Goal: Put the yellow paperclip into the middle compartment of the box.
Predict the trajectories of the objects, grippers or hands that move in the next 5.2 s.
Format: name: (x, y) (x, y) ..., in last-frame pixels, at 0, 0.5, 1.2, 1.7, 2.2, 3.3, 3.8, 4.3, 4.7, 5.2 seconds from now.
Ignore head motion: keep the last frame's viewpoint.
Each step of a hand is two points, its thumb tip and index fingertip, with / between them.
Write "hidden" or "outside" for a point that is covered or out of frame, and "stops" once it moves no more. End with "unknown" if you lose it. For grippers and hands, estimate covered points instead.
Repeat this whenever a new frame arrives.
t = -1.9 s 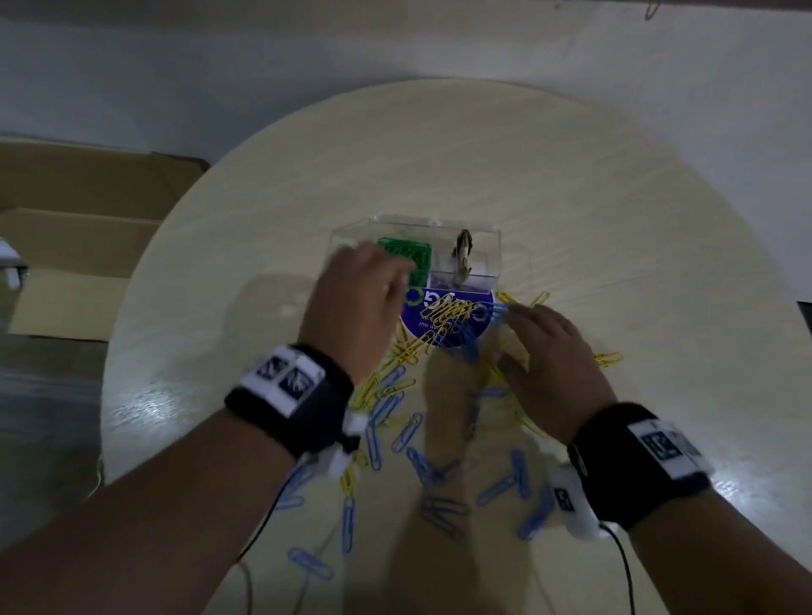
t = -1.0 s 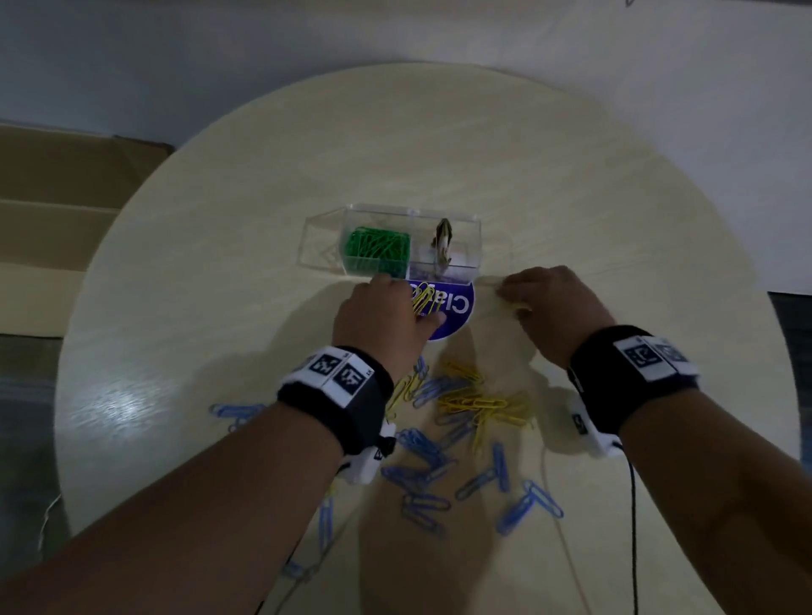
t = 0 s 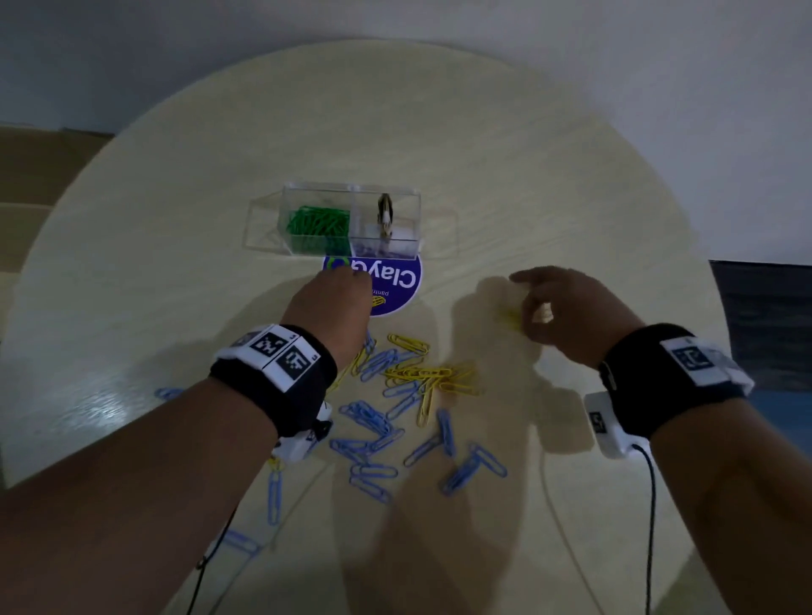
bunch of yellow paperclips: (513, 317) (505, 326) (445, 243) (374, 207) hidden hidden hidden hidden hidden hidden
bunch of yellow paperclips: hidden hidden hidden hidden (444, 396) (446, 373) (436, 372) (441, 371) (449, 362) (451, 315)
bunch of yellow paperclips: hidden hidden hidden hidden hidden (291, 359) (333, 353) (341, 357) (324, 329) (363, 219)
left hand: (355, 305)/(359, 295) (344, 326)/(349, 305) (350, 192)/(349, 188) (270, 263)/(275, 253) (300, 504)/(318, 442) (281, 356)/(288, 348) (358, 376)/(316, 351) (326, 381)/(319, 377) (311, 337)/(302, 345) (356, 182)/(351, 214)
right hand: (534, 332)/(530, 333) (511, 338)/(507, 321) (447, 261)/(451, 253) (369, 189)/(387, 189) (345, 512)/(351, 421) (461, 387)/(457, 369) (444, 384)/(445, 368) (449, 383)/(450, 374) (453, 379)/(451, 367) (461, 332)/(460, 319)

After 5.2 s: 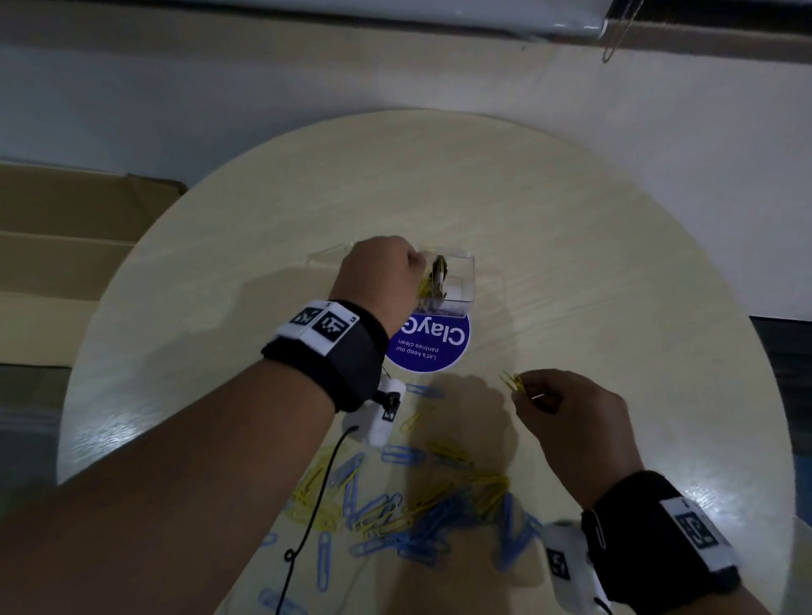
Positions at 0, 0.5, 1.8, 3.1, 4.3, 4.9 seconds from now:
bunch of yellow paperclips: (513, 382) (463, 274) hidden hidden hidden hidden
bunch of yellow paperclips: hidden hidden (435, 458) (420, 447) (507, 378) (430, 268)
bunch of yellow paperclips: hidden hidden (291, 512) (307, 471) (409, 255) hidden
left hand: (420, 248)/(412, 276) (366, 242)/(380, 250) (277, 509)/(293, 495) (304, 490)/(296, 477) (417, 270)/(402, 287) (360, 282)/(365, 276)
right hand: (518, 397)/(516, 383) (468, 284)/(473, 276) (430, 486)/(448, 462) (432, 460)/(421, 446) (517, 397)/(510, 388) (438, 273)/(440, 276)

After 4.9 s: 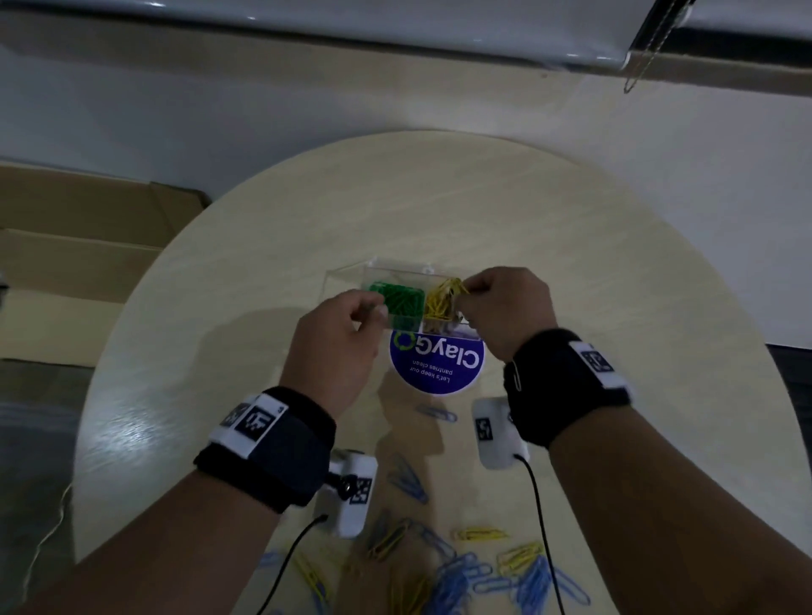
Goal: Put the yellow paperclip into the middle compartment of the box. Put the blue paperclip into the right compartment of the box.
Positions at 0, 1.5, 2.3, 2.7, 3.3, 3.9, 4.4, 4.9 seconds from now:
clear plastic compartment box: (421, 299) (420, 317) (403, 374) stops
bunch of yellow paperclips: hidden hidden hidden hidden (455, 449) hidden hidden (459, 497)
left hand: (381, 304)/(385, 298) (350, 336)/(359, 319) (280, 566)/(295, 530) (335, 579)/(364, 519) (292, 496)/(304, 482) (329, 481)/(343, 462) (327, 488)/(341, 473) (349, 501)/(340, 493)
right hand: (457, 297)/(459, 300) (462, 357)/(459, 342) (497, 597)/(495, 531) (398, 597)/(393, 522) (483, 486)/(457, 460) (500, 507)/(499, 499) (515, 535)/(507, 500) (467, 513)/(467, 494)

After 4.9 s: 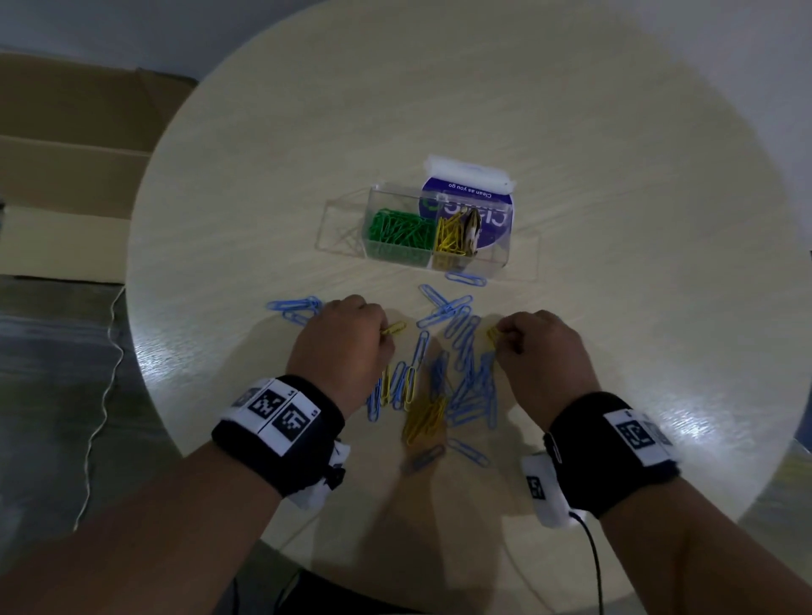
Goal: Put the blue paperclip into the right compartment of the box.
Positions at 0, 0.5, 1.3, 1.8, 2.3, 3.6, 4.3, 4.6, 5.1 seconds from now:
bunch of yellow paperclips: (492, 335) (496, 334) (496, 228) hidden hidden hidden hidden hidden hidden
bunch of yellow paperclips: hidden hidden hidden hidden (336, 350) (336, 374) (393, 289) (460, 208) hidden
bunch of yellow paperclips: hidden hidden hidden hidden (445, 395) (464, 372) (489, 335) (519, 272) (469, 223)
left hand: (392, 336)/(382, 332) (390, 336)/(377, 333) (448, 210)/(446, 198) (353, 342)/(366, 330) (370, 472)/(385, 418) (325, 383)/(330, 371) (392, 299)/(384, 302) (459, 214)/(454, 225) (376, 236)/(386, 237)
right hand: (500, 346)/(499, 333) (501, 343)/(501, 335) (502, 236)/(508, 230) (487, 326)/(476, 311) (429, 454)/(452, 389) (468, 384)/(462, 369) (493, 353)/(487, 335) (522, 291)/(525, 277) (481, 219)/(472, 221)

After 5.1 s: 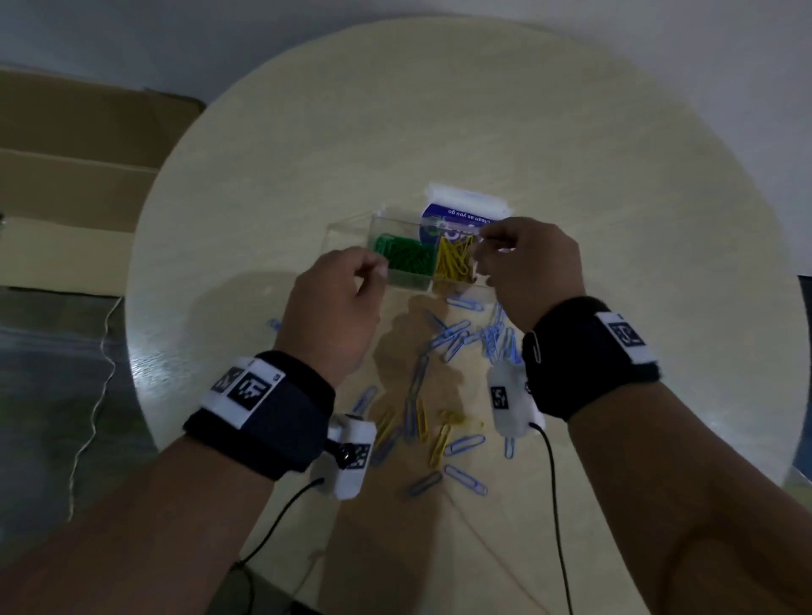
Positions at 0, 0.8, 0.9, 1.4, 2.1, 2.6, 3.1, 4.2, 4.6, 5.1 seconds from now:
bunch of yellow paperclips: hidden (448, 409) (446, 410) (436, 411) (423, 413) (449, 431) (453, 431) (503, 275) hidden hidden
left hand: (379, 262)/(389, 263) (349, 442)/(354, 429) (373, 433)/(370, 430) (368, 422)/(372, 414) (371, 474)/(383, 461) (389, 475)/(411, 461) (378, 478)/(379, 481) (442, 211)/(439, 224) (340, 388)/(343, 383) (382, 460)/(377, 456)
right hand: (482, 246)/(473, 247) (438, 497)/(429, 444) (461, 441)/(457, 407) (462, 407)/(464, 405) (419, 432)/(430, 418) (461, 445)/(457, 437) (464, 443)/(459, 431) (501, 291)/(513, 285) (502, 295)/(522, 288) (436, 483)/(441, 483)

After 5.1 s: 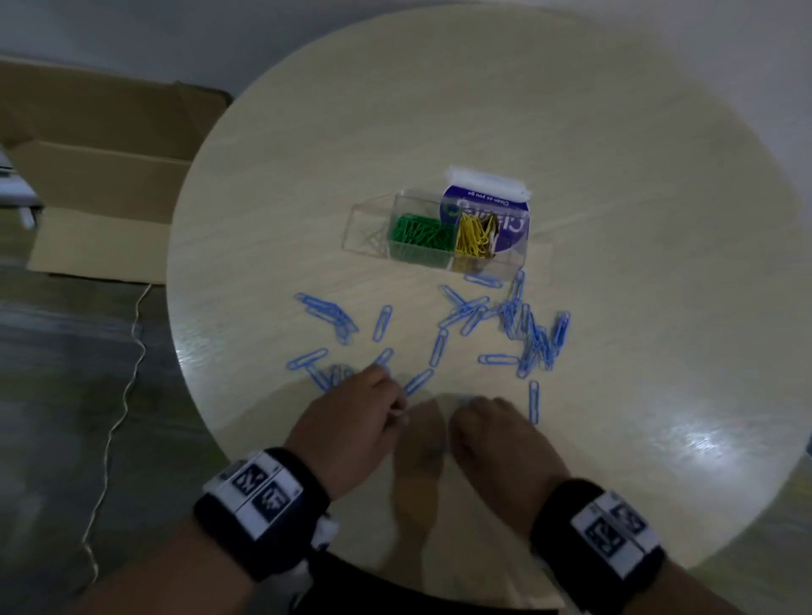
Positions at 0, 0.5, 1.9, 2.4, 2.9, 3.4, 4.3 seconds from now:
bunch of blue paperclips: hidden (540, 345) (466, 359) (467, 365) (513, 345) (567, 319) (512, 233)
bunch of blue paperclips: hidden (344, 383) (390, 349) (416, 349) (436, 323) (517, 221) hidden
left hand: (404, 423)/(400, 420) (341, 411)/(325, 381) (408, 367)/(382, 357) (404, 383)/(401, 367) (434, 330)/(429, 332) (514, 217)/(503, 227) (376, 318)/(385, 304)
right hand: (455, 445)/(460, 447) (478, 430)/(494, 402) (459, 374)/(473, 354) (472, 380)/(472, 367) (509, 363)/(506, 351) (560, 334)/(563, 325) (532, 216)/(534, 206)

